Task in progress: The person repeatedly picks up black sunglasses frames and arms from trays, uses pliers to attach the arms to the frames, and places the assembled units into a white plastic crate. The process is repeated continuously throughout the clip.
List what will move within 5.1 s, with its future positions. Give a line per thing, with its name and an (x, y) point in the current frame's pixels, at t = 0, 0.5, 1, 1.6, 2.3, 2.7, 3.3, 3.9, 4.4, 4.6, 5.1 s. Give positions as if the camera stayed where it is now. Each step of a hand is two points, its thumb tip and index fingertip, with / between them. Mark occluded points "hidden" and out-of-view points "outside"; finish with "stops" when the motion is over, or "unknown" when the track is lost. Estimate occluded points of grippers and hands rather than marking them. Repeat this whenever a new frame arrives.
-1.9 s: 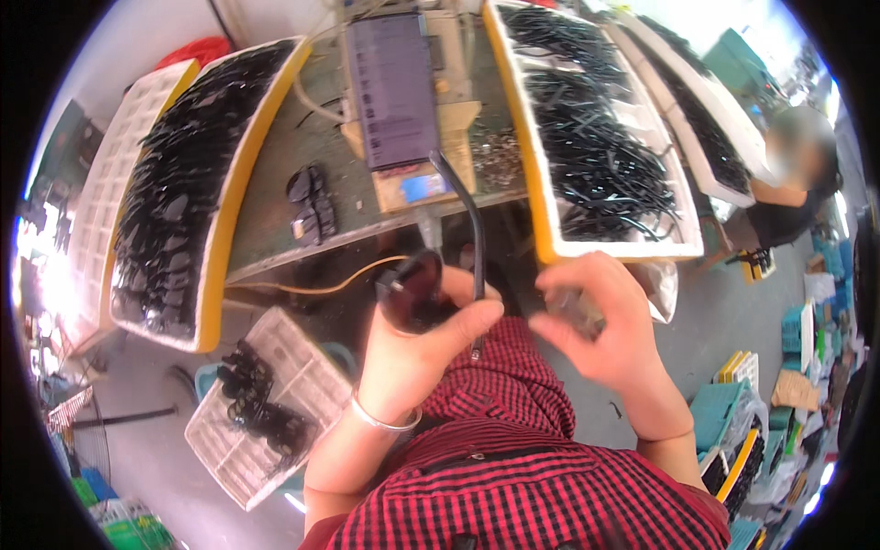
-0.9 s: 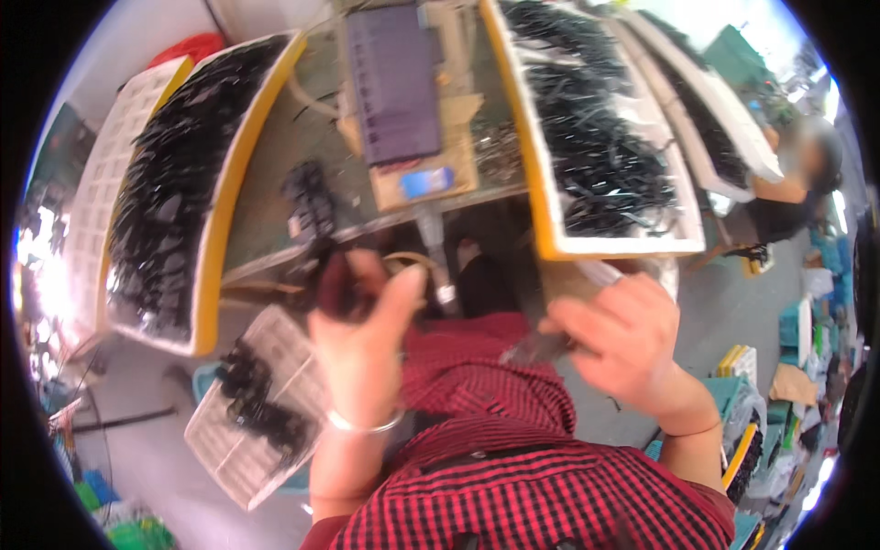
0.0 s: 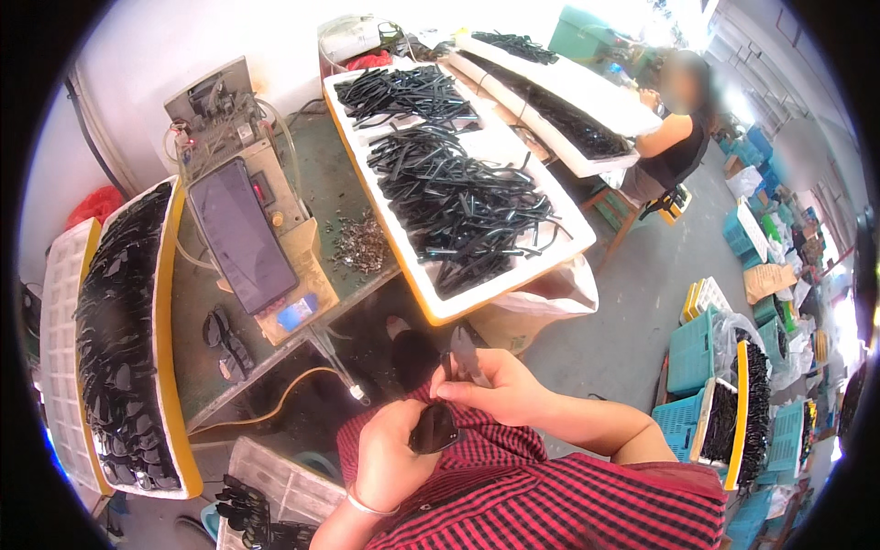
black sunglasses: (433, 426) (187, 347) (199, 327) (152, 296) (103, 253) (116, 246) hidden hidden hidden hidden hidden
black sunglasses: (227, 344) (227, 344) (227, 344) (163, 307) (97, 257) (113, 246) hidden hidden hidden hidden hidden
metal pliers: (466, 360) (539, 236) (542, 313) (464, 381) (517, 307) (529, 305) (530, 310) (510, 397) (464, 424) (477, 427) (453, 446)
round-lens black sunglasses: hidden hidden hidden hidden hidden hidden hidden hidden hidden (288, 533) (268, 535)
left hand: (441, 428)/(429, 418) (198, 351)/(181, 352) (211, 331)/(183, 338) (234, 328)/(200, 319) (101, 280)/(103, 264) (109, 256)/(117, 239) (118, 253)/(123, 235) outside (301, 516)/(304, 524) (292, 514)/(296, 519) (254, 541)/(272, 534)
right hand: (441, 389)/(434, 386) (525, 246)/(532, 229) (525, 321)/(517, 305) (447, 403)/(438, 392) (497, 314)/(492, 303) (500, 307)/(501, 297) (510, 315)/(509, 303) (505, 384)/(494, 381) (474, 434)/(450, 424) (482, 436)/(459, 423) (442, 472)/(412, 452)

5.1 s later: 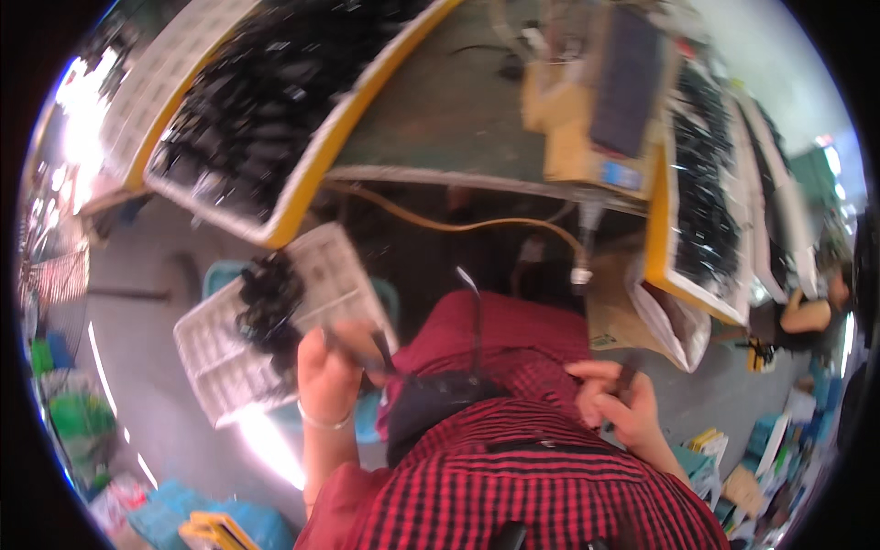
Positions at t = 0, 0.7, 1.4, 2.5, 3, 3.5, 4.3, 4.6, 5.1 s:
metal pliers: (623, 385) (614, 311) (636, 303) (639, 304) (638, 304) (638, 301) (722, 342) (727, 324) (753, 305)
round-lens black sunglasses: (360, 352) (519, 297) (528, 278) (524, 277) (519, 277) (524, 276) (530, 283) (466, 267) (536, 291)
black temple arm: (476, 316) (608, 304) (625, 293) (628, 295) (627, 295) (626, 293) (698, 325) hidden hidden
left hand: (337, 349)/(364, 353) (537, 282)/(548, 281) (548, 259)/(560, 260) (546, 259)/(561, 259) unknown
right hand: (592, 401)/(577, 365) (591, 306)/(587, 303) (605, 295)/(601, 287) (606, 296)/(602, 288) (606, 296)/(600, 289) (606, 295)/(600, 288) (707, 325)/(699, 320) (747, 309)/(735, 306) (738, 308)/(740, 308)

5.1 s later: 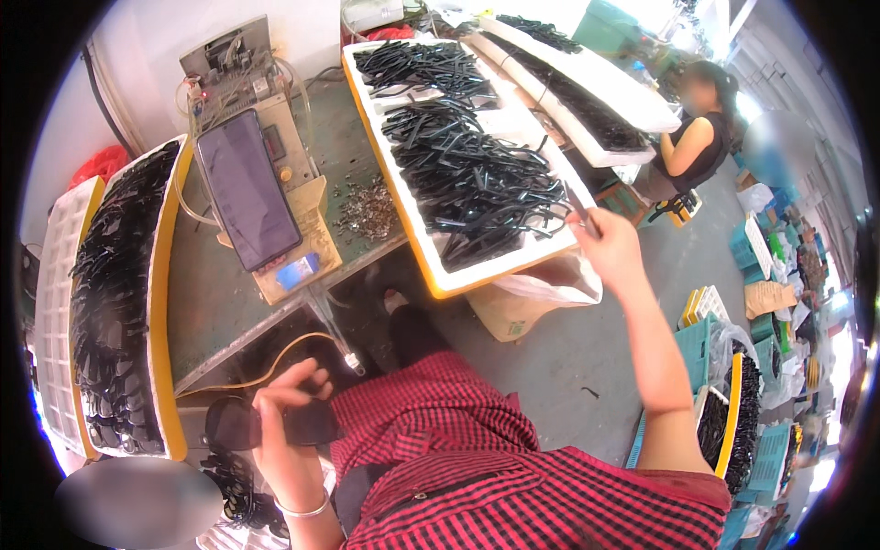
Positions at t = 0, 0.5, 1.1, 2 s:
metal pliers: (584, 217) (593, 204) (431, 371) (389, 369)
round-lens black sunglasses: (270, 425) (308, 417) (334, 426) (330, 428)
black temple arm: (553, 209) (576, 207) (370, 431) (361, 443)
left hand: (263, 394)/(292, 380) (320, 396)/(335, 391) (370, 406)/(366, 392) (364, 412)/(360, 414)
right hand: (568, 236)/(574, 231) (594, 226)/(600, 221) (420, 390)/(403, 356) (430, 355)/(389, 328)

